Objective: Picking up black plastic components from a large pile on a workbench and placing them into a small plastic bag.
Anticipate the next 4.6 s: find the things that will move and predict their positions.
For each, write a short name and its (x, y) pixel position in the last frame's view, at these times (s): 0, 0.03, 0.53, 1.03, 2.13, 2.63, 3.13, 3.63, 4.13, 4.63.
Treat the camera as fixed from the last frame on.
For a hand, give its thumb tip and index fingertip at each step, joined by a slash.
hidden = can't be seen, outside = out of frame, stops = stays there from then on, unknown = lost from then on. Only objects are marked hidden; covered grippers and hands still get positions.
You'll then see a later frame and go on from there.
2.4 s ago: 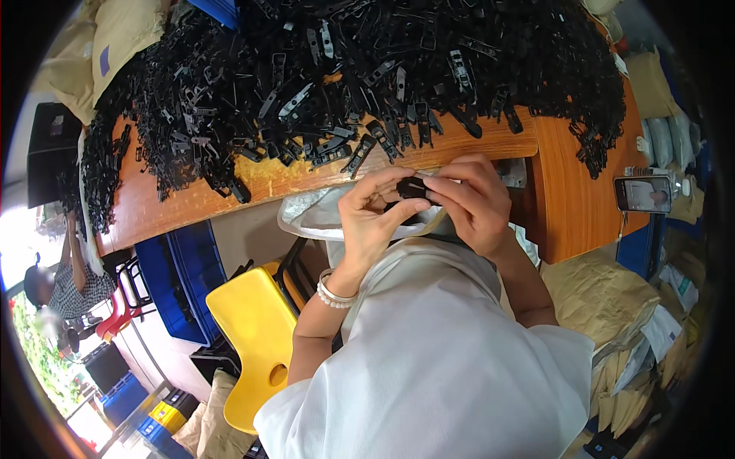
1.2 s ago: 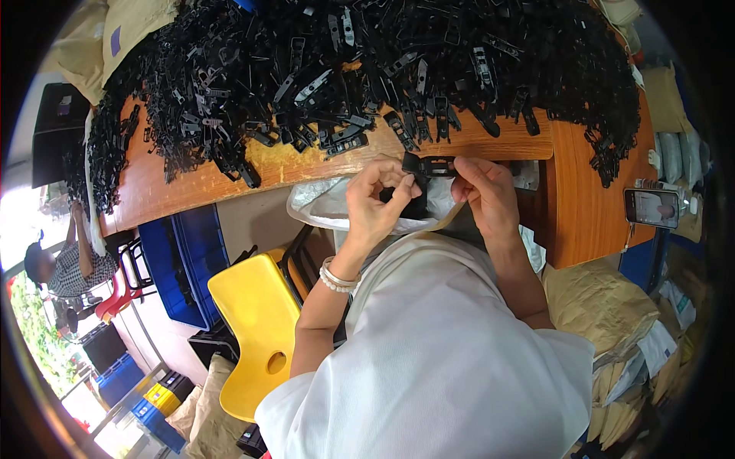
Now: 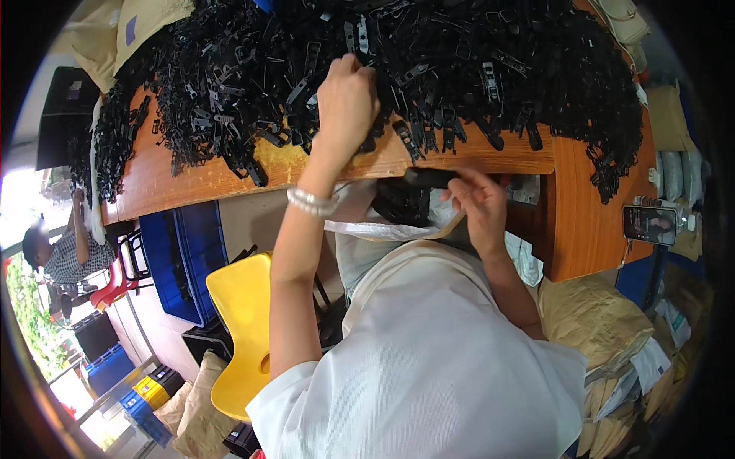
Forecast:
black plastic clip: (430, 178) (424, 181) (416, 186) (447, 160) (429, 192) (427, 196) hidden hidden hidden hidden
black slotted plastic plate: (363, 34) (363, 34) (351, 32) (417, 109) (425, 172) (423, 186) hidden hidden hidden hidden
black plastic clip: hidden hidden hidden hidden hidden hidden hidden (281, 135) (277, 142) (323, 169)
left hand: (368, 83)/(369, 78) (368, 79)/(369, 75) (362, 62)/(352, 56) (386, 115)/(388, 111) (424, 211)/(417, 172) (424, 216)/(419, 184) (322, 152)/(318, 146) (268, 147)/(271, 127) (264, 139)/(261, 136) (320, 155)/(318, 149)
right hand: (455, 180)/(451, 167) (449, 184)/(445, 172) (427, 185)/(423, 176) (469, 157)/(446, 141) (450, 189)/(446, 172) (449, 194)/(441, 171) (436, 209)/(432, 198) (444, 208)/(437, 201) (450, 202)/(447, 192) (565, 152)/(567, 144)

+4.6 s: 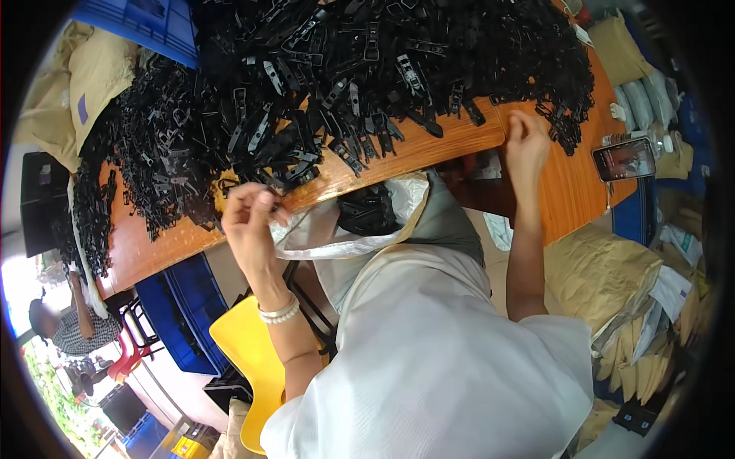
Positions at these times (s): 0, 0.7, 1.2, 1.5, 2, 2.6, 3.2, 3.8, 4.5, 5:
black plastic clip: (273, 207) (376, 230) (379, 214) (383, 214) (374, 184) (355, 203) (371, 197) (375, 202) (361, 186) (364, 203)
small black plastic buckle: hidden (501, 115) (387, 208) hidden hidden hidden hidden hidden hidden hidden
black slotted plastic plate: hidden hidden hidden hidden hidden hidden hidden (278, 66) (362, 166) (354, 188)
left hand: (267, 195)/(264, 189) (390, 251)/(382, 232) (390, 223)/(374, 198) (378, 221)/(373, 198) (331, 198)/(328, 193) (366, 205)/(362, 204) (271, 128)/(274, 122) (304, 91)/(302, 91) (336, 176)/(342, 155) (359, 212)/(358, 189)
right hand: (514, 117)/(514, 108) (503, 135)/(506, 126) (409, 216)/(394, 212) (407, 219)/(393, 214) (393, 181)/(385, 179) (376, 210)/(378, 200) (392, 199)/(385, 183) (394, 206)/(385, 191) (380, 190)/(370, 172) (381, 205)/(376, 184)

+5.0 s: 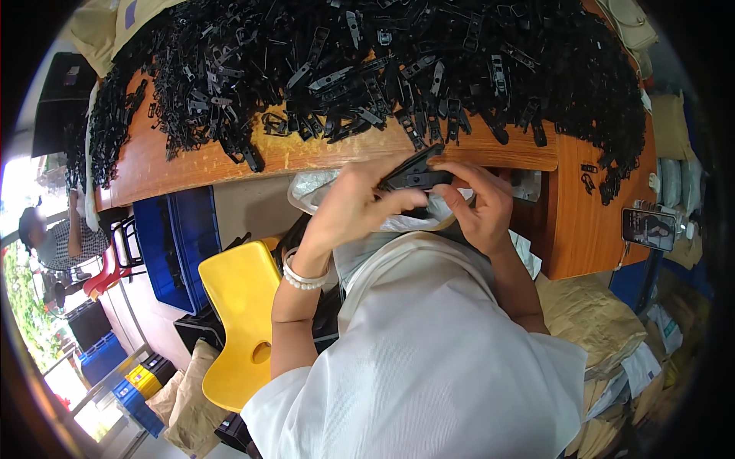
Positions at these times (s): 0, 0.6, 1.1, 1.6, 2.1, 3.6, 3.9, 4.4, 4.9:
black slotted plastic plate: (413, 162) (418, 181) hidden hidden hidden hidden hidden hidden hidden
black plastic clip: (274, 124) (274, 124) (275, 121) (277, 120) (271, 121) (450, 182) (477, 173) (436, 171) (427, 180)
small black plastic buckle: (588, 182) (588, 182) (588, 182) (588, 182) (587, 179) (450, 173) hidden hidden hidden
black plastic clip cover: hidden hidden hidden (413, 132) (413, 132) (413, 132) (414, 141) (428, 162) (424, 177)
left hand: (412, 188)/(416, 164) (410, 197)/(411, 172) (262, 137)/(270, 116) (267, 137)/(271, 126) (267, 125)/(268, 108) (428, 171)/(434, 162) (398, 138)/(398, 133) (408, 151)/(412, 177) (438, 186)/(436, 182)
right hand: (438, 188)/(439, 165) (441, 186)/(436, 157) (442, 191)/(434, 181) (463, 180)/(456, 171) (585, 182)/(589, 178) (450, 203)/(456, 185) (486, 182)/(486, 174) (451, 179)/(457, 172) (447, 188)/(452, 175)

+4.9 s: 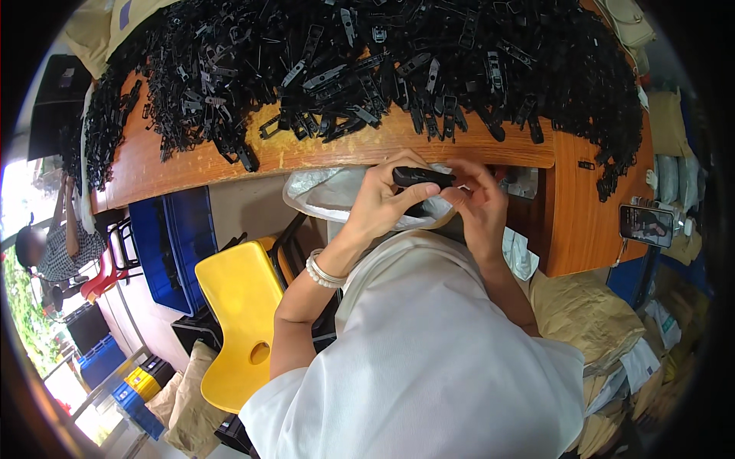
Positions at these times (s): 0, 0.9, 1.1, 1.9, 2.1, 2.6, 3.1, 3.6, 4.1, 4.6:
black plastic clip: (424, 178) (437, 170) (432, 170) (422, 182) (420, 185) hidden hidden hidden hidden hidden
small black plastic buckle: (587, 165) (587, 165) (587, 165) (587, 165) (587, 165) (587, 165) (587, 165) (558, 154) (453, 174) (439, 186)
black slotted plastic plate: hidden (341, 29) (378, 96) (421, 172) (417, 179) hidden hidden hidden hidden hidden
black plastic clip: (271, 126) (271, 126) (271, 126) (271, 126) (271, 126) (269, 125) (263, 132) (398, 156) (427, 165) (424, 196)
left hand: (435, 184)/(433, 180) (340, 35)/(339, 27) (373, 95)/(381, 83) (419, 196)/(423, 164) (414, 199)/(420, 173) (271, 140)/(268, 123) (274, 126)/(261, 121) (399, 176)/(398, 147) (425, 176)/(432, 151) (418, 169)/(440, 191)
right hand: (444, 186)/(449, 173) (456, 178)/(453, 163) (452, 177)/(448, 160) (442, 186)/(441, 155) (441, 187)/(437, 161) (447, 190)/(438, 183) (545, 160)/(544, 153) (545, 163)/(558, 157) (458, 192)/(458, 182) (445, 208)/(440, 196)

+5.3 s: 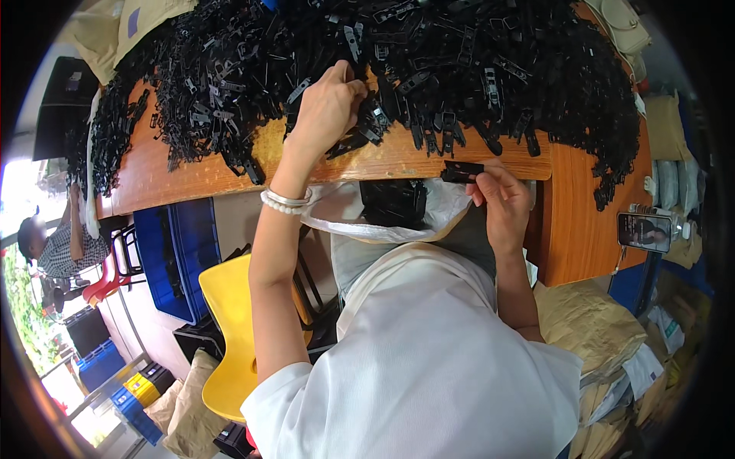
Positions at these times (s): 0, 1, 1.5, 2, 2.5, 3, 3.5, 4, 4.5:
black plastic clip: (462, 172) (425, 167) (412, 178) (443, 173) (428, 184) (412, 165) (410, 163) (415, 164) (427, 181)
black slotted plastic plate: hidden hidden hidden hidden hidden hidden (373, 63) (345, 85) (396, 156)
left hand: (352, 96)/(362, 88) (398, 150)/(403, 184) (431, 183)/(425, 184) (381, 73)/(388, 62) (372, 70)/(379, 56) (379, 94)/(379, 81) (376, 69)/(371, 58) (326, 80)/(325, 77) (371, 166)/(378, 154)
right hand: (477, 177)/(471, 176) (441, 173)/(441, 167) (435, 186)/(435, 164) (462, 179)/(457, 166) (445, 186)/(441, 174) (428, 168)/(425, 158) (426, 168)/(424, 154) (434, 173)/(431, 156) (452, 181)/(448, 158)

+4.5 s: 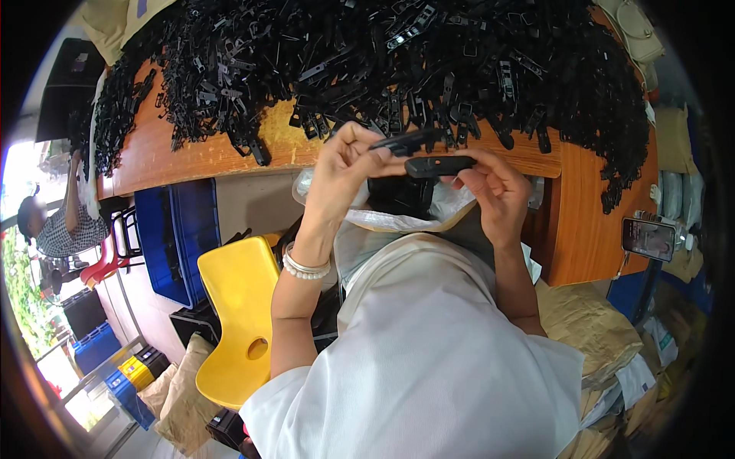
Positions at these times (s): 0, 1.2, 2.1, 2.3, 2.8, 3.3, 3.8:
black plastic clip: (439, 166) (419, 192) hidden hidden hidden hidden hidden
black slotted plastic plate: (407, 141) (416, 184) hidden hidden hidden hidden hidden
black plastic clip: hidden hidden (377, 128) (384, 136) (390, 138) (421, 196) (423, 175)
left hand: (381, 150)/(388, 138) (411, 205)/(414, 176) (374, 143)/(380, 128) (373, 144)/(380, 128) (388, 137)/(381, 129) (422, 206)/(422, 192) (423, 186)/(422, 181)
right hand: (463, 169)/(460, 146) (443, 193)/(439, 174) (452, 198)/(446, 192) (456, 198)/(450, 191) (568, 159)/(568, 154) (582, 160)/(588, 141) (590, 180)/(599, 168)

